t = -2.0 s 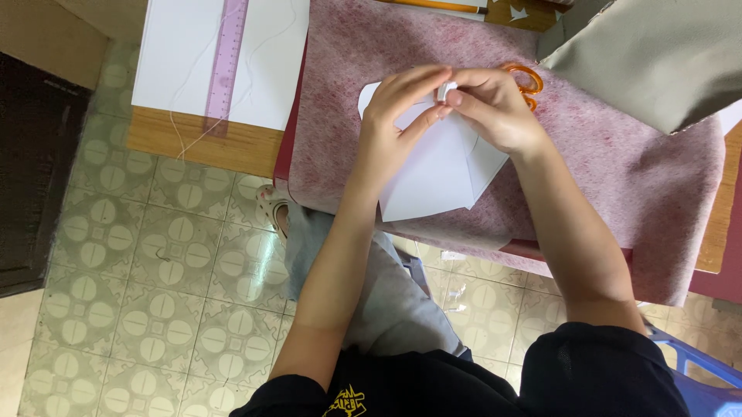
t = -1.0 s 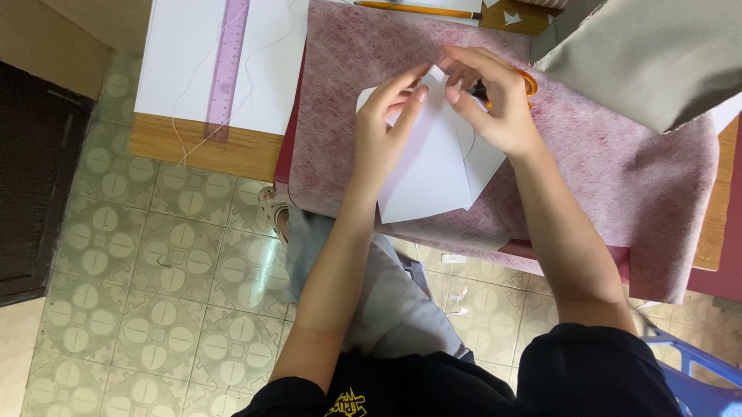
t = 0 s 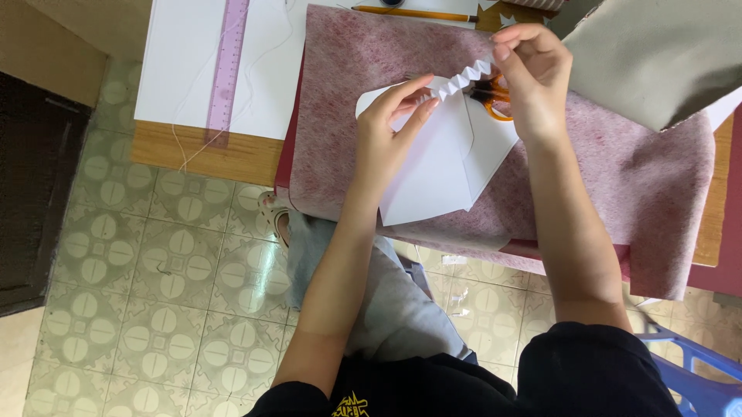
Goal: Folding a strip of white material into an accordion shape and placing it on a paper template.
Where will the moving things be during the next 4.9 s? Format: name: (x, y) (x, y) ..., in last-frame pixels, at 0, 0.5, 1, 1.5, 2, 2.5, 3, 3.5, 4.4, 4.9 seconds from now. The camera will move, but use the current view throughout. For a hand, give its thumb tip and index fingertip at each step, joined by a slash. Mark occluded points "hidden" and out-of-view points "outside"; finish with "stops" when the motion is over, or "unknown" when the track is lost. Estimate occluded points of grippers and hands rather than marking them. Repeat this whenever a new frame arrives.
white accordion-folded paper strip: (460, 80) (455, 105) (467, 96) (473, 81) (472, 72) (461, 82) (468, 78) (415, 62) (339, 53) (354, 70)
orange-handled scissors: (483, 91) (483, 91) (483, 91) (483, 91) (483, 91) (483, 91) (483, 91) (483, 91) (486, 67) (482, 44)
left hand: (433, 105)/(431, 78) (446, 115)/(447, 98) (457, 122)/(453, 102) (450, 112)/(449, 85) (439, 94)/(438, 76) (441, 96)/(443, 84) (443, 103)/(440, 82) (380, 83)/(392, 72) (336, 80)/(356, 65) (355, 78)/(364, 59)
right hand: (498, 46)/(499, 39) (452, 94)/(457, 92) (477, 69)/(478, 79) (498, 50)/(499, 60) (490, 59)/(488, 49) (459, 97)/(457, 72) (490, 62)/(494, 58) (490, 74)/(487, 63) (501, 88)/(484, 48) (493, 72)/(487, 29)

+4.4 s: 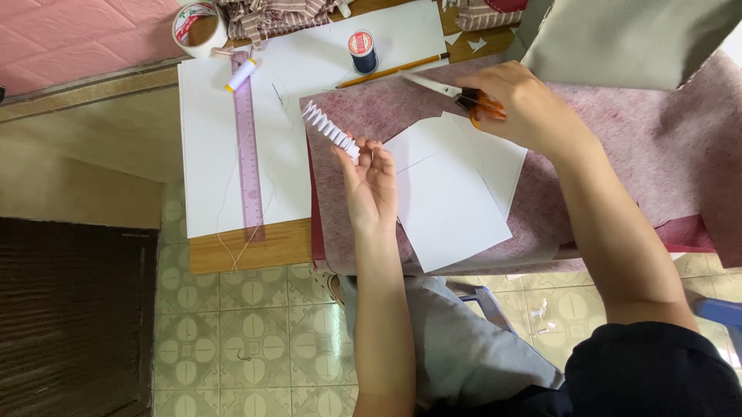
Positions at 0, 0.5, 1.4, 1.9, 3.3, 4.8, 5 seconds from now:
white accordion-folded paper strip: (330, 131) (348, 140) (349, 148) (349, 147) (353, 149) stops
orange-handled scissors: (464, 96) (450, 81) (467, 137) (469, 140) (441, 105) (489, 51) (484, 56)
left hand: (335, 153)/(349, 134) (351, 147)/(354, 126) (356, 144)/(360, 141) (354, 139)/(361, 158) (350, 141)/(372, 147) (356, 143)/(372, 145) (356, 143)/(371, 147)
right hand: (486, 108)/(455, 82) (471, 100)/(450, 68) (457, 104)/(436, 75) (478, 118)/(462, 112) (459, 127)/(452, 107) (485, 53)/(491, 105) (480, 62)/(494, 105)

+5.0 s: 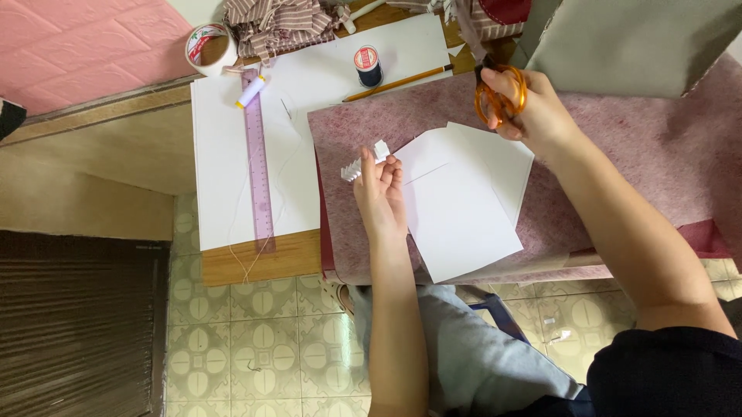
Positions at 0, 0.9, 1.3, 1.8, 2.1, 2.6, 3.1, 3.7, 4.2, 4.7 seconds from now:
white accordion-folded paper strip: (363, 162) (380, 156) (442, 157) (455, 143) (466, 127) (450, 124) (443, 134) (441, 136) (445, 131) (447, 128)
orange-handled scissors: (487, 65) (446, 106) stops
left hand: (363, 152)/(378, 156) (388, 152)/(389, 147) (452, 160)/(453, 177) (456, 163)/(457, 177) (445, 157)/(454, 156) (440, 157)/(426, 128) (435, 157)/(427, 139) (433, 156)/(406, 127) (422, 155)/(414, 142) (418, 158)/(409, 143)
right hand: (483, 71)/(498, 112) (468, 121)/(469, 105) (463, 135)/(439, 109) (467, 109)/(466, 117) (483, 85)/(483, 95) (471, 109)/(470, 99) (457, 141)/(452, 119) (460, 140)/(451, 121) (462, 129)/(458, 110) (471, 103)/(470, 102)

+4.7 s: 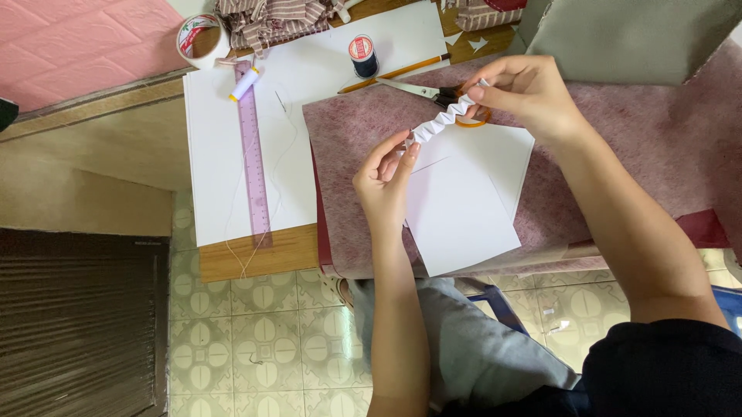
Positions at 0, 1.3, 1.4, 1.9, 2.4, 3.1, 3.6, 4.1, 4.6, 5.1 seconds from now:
white accordion-folded paper strip: (444, 118) (447, 113) (446, 115) (416, 140) (395, 140) (400, 140) (405, 139) (405, 139) (402, 139) (433, 141)
grey-green fabric backpack: (620, 38) (620, 38) (620, 38) (620, 38) (620, 38) (651, 6) (640, 11) (640, 25) (638, 29) (670, 23)
left hand: (415, 150)/(405, 134) (433, 147)/(414, 125) (434, 149)/(415, 124) (419, 146)/(403, 129) (391, 137)/(394, 126) (391, 138)/(391, 126) (395, 136)/(393, 125) (391, 137)/(392, 126) (392, 138)/(392, 127) (429, 143)/(428, 130)
right hand: (468, 92)/(467, 91) (465, 94)/(467, 71) (468, 93)/(469, 68) (434, 159)/(434, 130) (485, 98)/(488, 75) outside outside outside outside outside

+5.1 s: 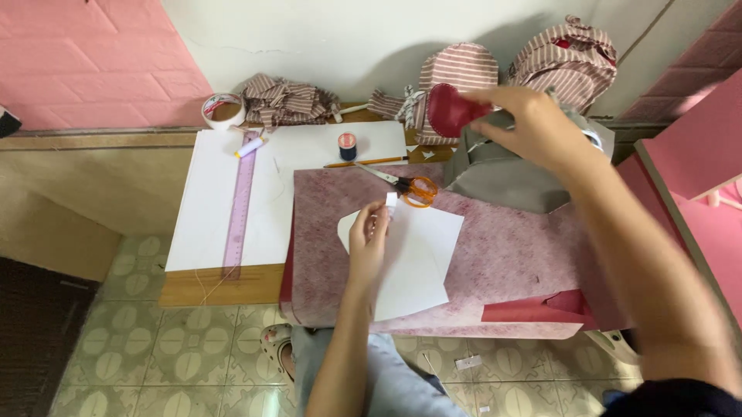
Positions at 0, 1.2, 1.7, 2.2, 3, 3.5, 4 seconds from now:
white accordion-folded paper strip: (388, 212) (448, 159) (420, 143) (376, 216) (336, 281) stops
grey-green fabric backpack: (524, 160) (517, 138) (506, 149) (510, 146) (520, 146) stops
left hand: (385, 213)/(385, 204) (462, 157)/(453, 144) (440, 137)/(429, 118) (385, 212)/(381, 205) (342, 278)/(341, 273) stops
right hand: (475, 132)/(470, 101) (514, 148)/(512, 149) (515, 146)/(513, 140) (515, 128)/(511, 122) (485, 99)/(489, 107) (498, 111)/(479, 113) (487, 107)/(492, 92)

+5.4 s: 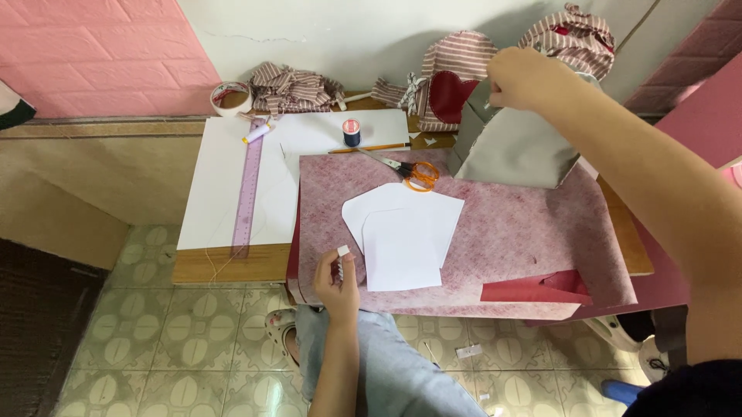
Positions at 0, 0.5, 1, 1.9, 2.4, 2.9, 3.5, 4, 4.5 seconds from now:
white accordion-folded paper strip: (341, 263) (342, 254) (461, 132) (440, 145) (446, 148) (448, 151) (449, 152) (447, 145) (445, 145)
grey-green fabric backpack: (522, 133) (519, 132) (525, 139) (523, 141) (515, 135) (514, 136) (514, 136) (499, 137) (505, 140)
left hand: (347, 256)/(347, 253) (347, 249)/(346, 247) (470, 128)/(471, 121) (448, 139)/(454, 138) (454, 144)/(459, 141) (459, 146)/(460, 143) (460, 147)/(464, 142) (456, 140)/(462, 126) (454, 141)/(458, 120)
right hand: (499, 96)/(517, 91) (496, 94)/(501, 97) (494, 131)/(490, 131) (510, 126)/(501, 133) (479, 129)/(486, 133) (479, 132)/(484, 134) (478, 129)/(484, 136) (492, 122)/(483, 120) (499, 134)/(482, 127)

